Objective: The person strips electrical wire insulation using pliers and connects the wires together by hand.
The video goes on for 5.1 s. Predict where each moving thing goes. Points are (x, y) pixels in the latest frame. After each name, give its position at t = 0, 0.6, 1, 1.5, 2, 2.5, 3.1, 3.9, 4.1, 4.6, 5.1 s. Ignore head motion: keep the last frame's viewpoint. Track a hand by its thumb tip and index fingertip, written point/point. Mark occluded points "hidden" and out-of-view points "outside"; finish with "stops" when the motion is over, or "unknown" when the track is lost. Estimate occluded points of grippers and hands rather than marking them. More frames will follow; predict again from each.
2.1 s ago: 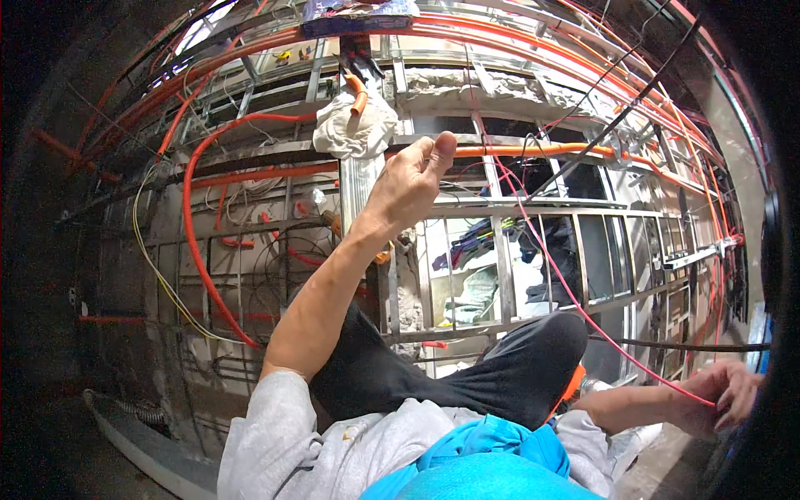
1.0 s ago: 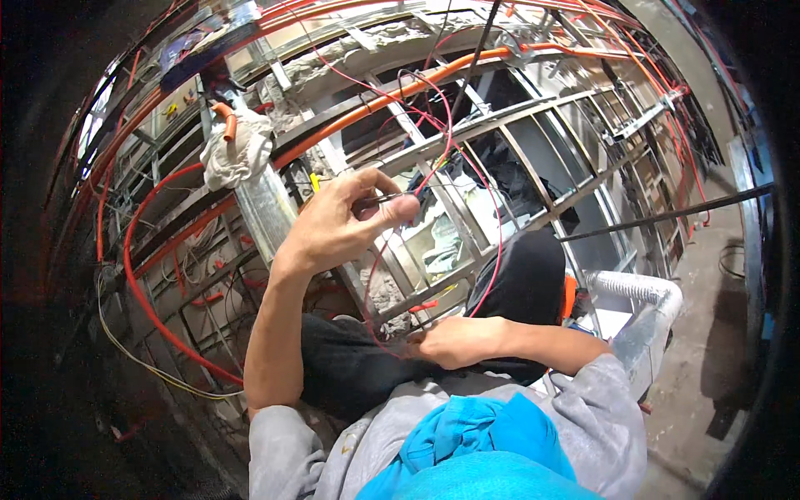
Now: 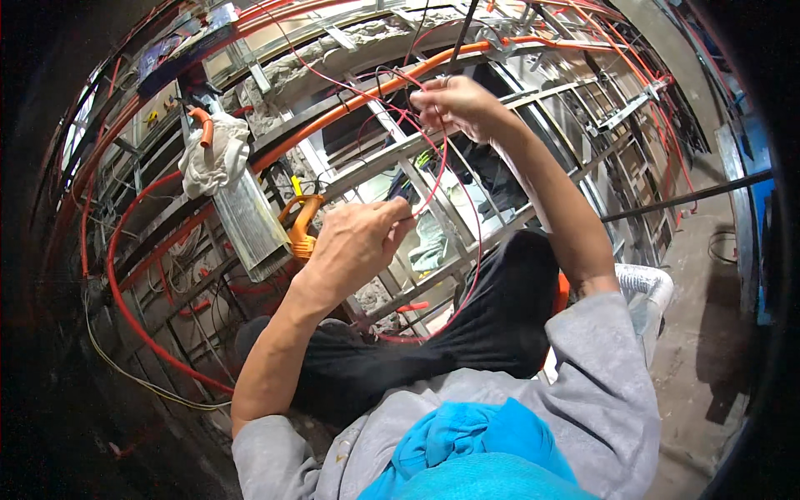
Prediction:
thin red wire: (441, 169) (452, 179) (528, 207) (412, 197) (411, 193) (424, 191) (445, 211) (458, 220) (454, 219) (482, 209) (494, 208)
thin black wire with white lead: (370, 213) (354, 210) (344, 207) (370, 202) (376, 185) (396, 193) (438, 183) (442, 199) (441, 201) (462, 203) (479, 212)
left hand: (412, 225)/(401, 219) (381, 212)/(380, 203) (356, 184)/(369, 166) (366, 169)/(386, 150) (378, 147)/(390, 155) (395, 146)/(408, 156) (441, 190)/(443, 158) (433, 203)/(434, 167) (438, 201)/(436, 169) (459, 214)/(449, 175) (490, 231)/(477, 184)
right hand: (416, 89)/(420, 91) outside (546, 64)/(512, 56) (430, 209)/(420, 206) (427, 230)/(418, 229) (442, 215)/(433, 201) (459, 219)/(450, 215) (478, 232)/(470, 223) (472, 229)/(467, 222) (469, 222)/(471, 220) (488, 220)/(482, 211)

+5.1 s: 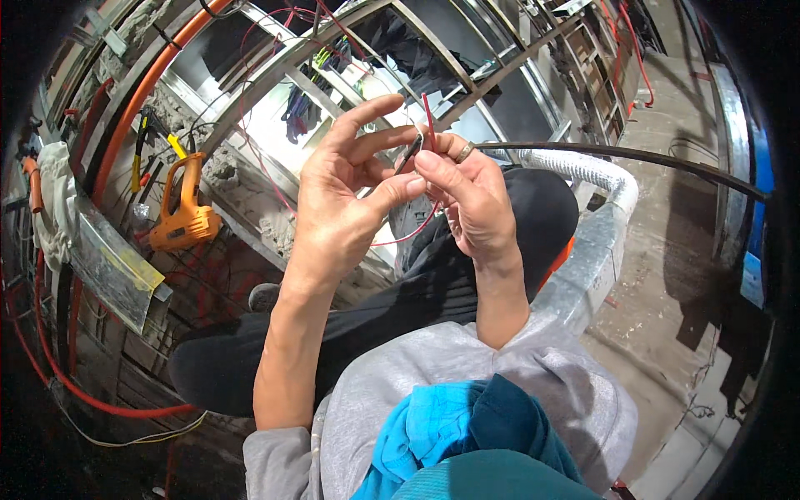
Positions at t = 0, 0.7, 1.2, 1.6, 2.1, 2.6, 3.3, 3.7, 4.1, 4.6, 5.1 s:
thin red wire: (431, 135) (413, 136) (385, 153) (350, 153) (323, 181) (314, 190) (313, 206) (324, 190) (322, 192) (347, 205) (358, 211)
thin black wire with white lead: (410, 152) (400, 151) (349, 176) (318, 178) (285, 221) (279, 225) (298, 166) (312, 154) (314, 162) (334, 164) (335, 161)
left hand: (432, 186)/(399, 104) (400, 174)/(382, 120) (348, 197)/(334, 151) (312, 194)/(309, 181) (287, 214)/(289, 206) (277, 220)/(279, 211) (286, 173)/(305, 163) (296, 162)/(300, 155) (291, 179)/(293, 179) (313, 185)/(310, 196) (333, 177)/(329, 171)
right hand: (425, 158)/(412, 139) (401, 163)/(401, 152) (363, 185)/(360, 147) (318, 188)/(324, 155) (292, 199)/(296, 170) (287, 200)/(287, 175) (349, 207)/(328, 199) (351, 200)/(339, 189) (339, 200)/(334, 186) (337, 212)/(336, 191) (340, 228)/(349, 195)

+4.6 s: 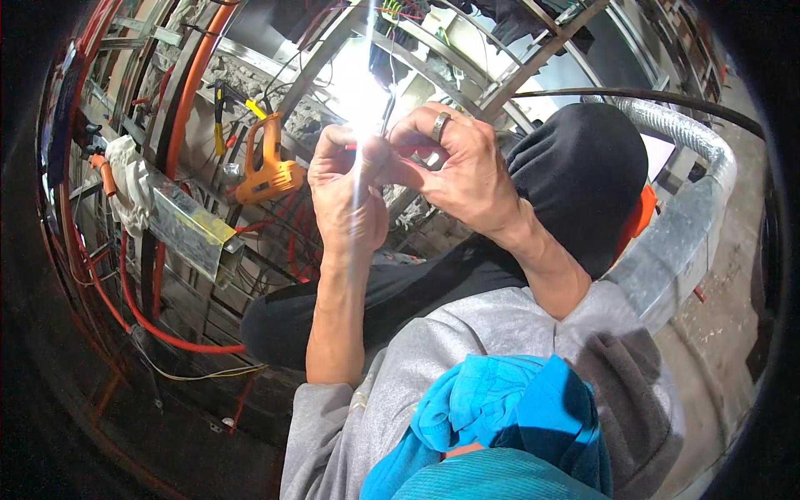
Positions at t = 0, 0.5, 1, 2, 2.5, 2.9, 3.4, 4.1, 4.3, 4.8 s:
thin red wire: (406, 156) (419, 162) (418, 162) (408, 161) (385, 146) (381, 163) (397, 183) (390, 170) (389, 151) (399, 142)
thin black wire with white lead: (386, 115) (389, 112) (391, 116) (388, 120) (378, 125) (369, 129) (377, 130) (370, 123) (373, 122) (374, 117)
left hand: (365, 138)/(366, 148) (387, 128)/(387, 122) (385, 131)/(389, 128) (387, 129)/(385, 141) (371, 135)/(384, 139) (370, 136)/(373, 149) (376, 143)/(376, 150) (365, 136)/(365, 142) (368, 136)/(367, 142) (371, 127)/(376, 134)
right hand: (398, 163)/(394, 142) (397, 181)/(409, 146) (396, 185)/(408, 149) (393, 182)/(399, 152) (405, 167)/(398, 151) (391, 172)/(394, 166) (387, 156)/(384, 164) (383, 156)/(378, 137) (387, 159)/(384, 131) (386, 155)/(387, 130)

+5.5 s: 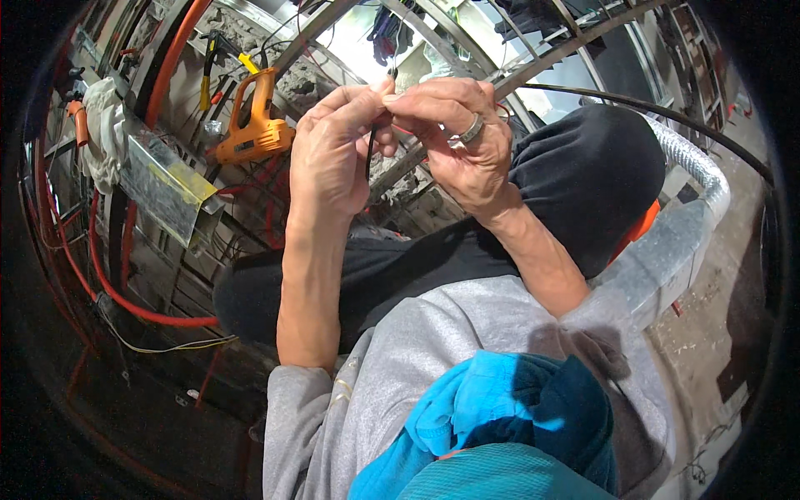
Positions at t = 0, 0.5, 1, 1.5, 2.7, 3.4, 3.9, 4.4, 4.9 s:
thin red wire: (404, 122) (394, 133) (384, 155) (357, 132) (353, 123) (352, 125) (360, 129) (360, 126) (394, 135)
thin black wire with white lead: (374, 131) (381, 80) (364, 95) (348, 102) (364, 116) (360, 103) (366, 118) (380, 103) (377, 104)
left hand: (379, 85)/(385, 94) (371, 85)/(377, 94) (356, 102)/(354, 118) (349, 122)/(348, 120) (356, 138)/(355, 129) (350, 138)/(356, 131) (358, 141)/(358, 136) (365, 138)/(368, 130) (366, 135)/(372, 127)
right hand: (415, 126)/(397, 104) (416, 123)/(391, 101) (362, 110)/(356, 96) (351, 112)/(356, 102) (373, 103)/(378, 96) (374, 126)/(369, 102) (386, 128)/(381, 107) (393, 131)/(384, 107) (420, 100)/(426, 73)

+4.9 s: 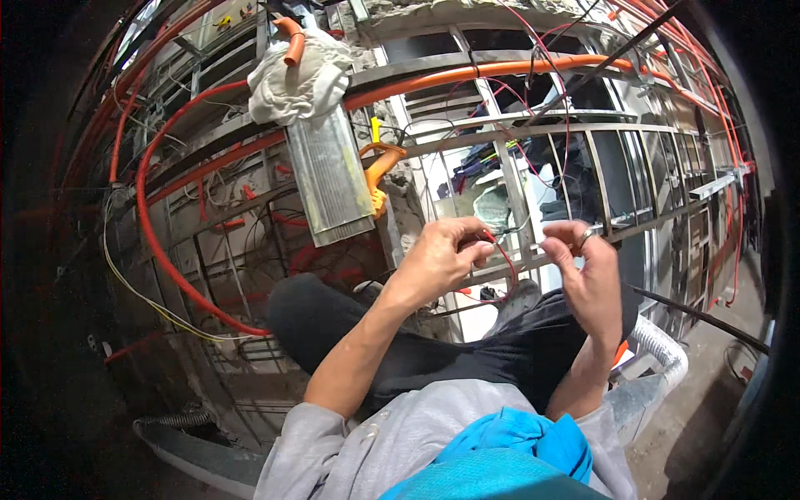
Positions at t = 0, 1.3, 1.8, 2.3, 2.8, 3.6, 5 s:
thin red wire: (505, 256) (482, 240) (498, 254) (502, 247) (493, 240) (471, 220) (456, 215)
thin black wire with white lead: (506, 232) hidden (484, 222) (495, 213) (490, 213) (489, 215) (468, 206)
pliers with red and black handles: hidden hidden (630, 210) (571, 233) (535, 207) (533, 192) (514, 187)
left hand: (491, 247)/(492, 244) (494, 249)/(493, 238) (481, 235)/(476, 230) (482, 227)/(480, 222) (477, 229)/(478, 226) (473, 231)/(473, 226) (472, 225)/(454, 207)
right hand: (546, 245)/(551, 232) outside (693, 207)/(603, 131) (529, 258)/(536, 251) (515, 247)/(516, 230) (485, 225)/(499, 207) (467, 218)/(479, 197)

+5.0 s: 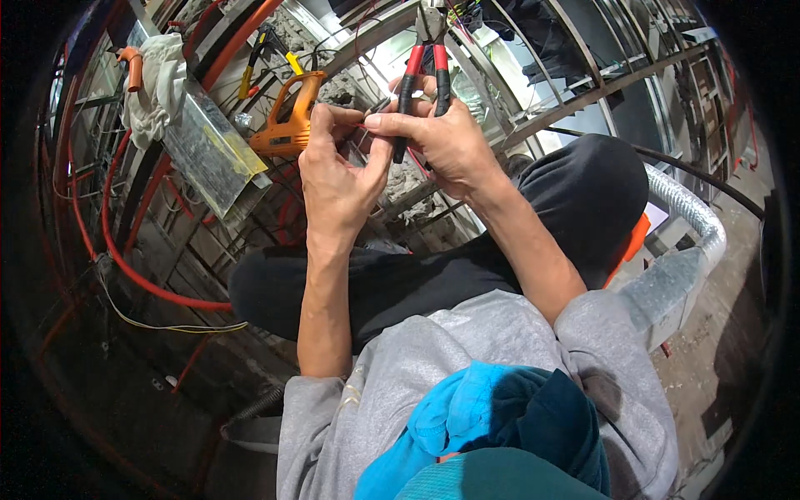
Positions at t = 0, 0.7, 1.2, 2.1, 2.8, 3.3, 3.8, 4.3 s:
thin red wire: (365, 125) (403, 167) (396, 164) (396, 173) (397, 170) (392, 166) (367, 123) (358, 123)
left hand: (387, 129)/(357, 118) (380, 139)/(360, 118) (378, 132)/(360, 107) (370, 132)/(357, 105) (371, 135)/(357, 117) (375, 134)/(366, 121) (367, 134)/(356, 119) (359, 134)/(349, 122)
right hand: (375, 124)/(392, 90) (369, 124)/(388, 89) (370, 121)/(387, 90) (365, 115)/(378, 90) (369, 115)/(386, 92) (374, 107)/(392, 84) (370, 110)/(389, 86) (365, 105)/(383, 86)

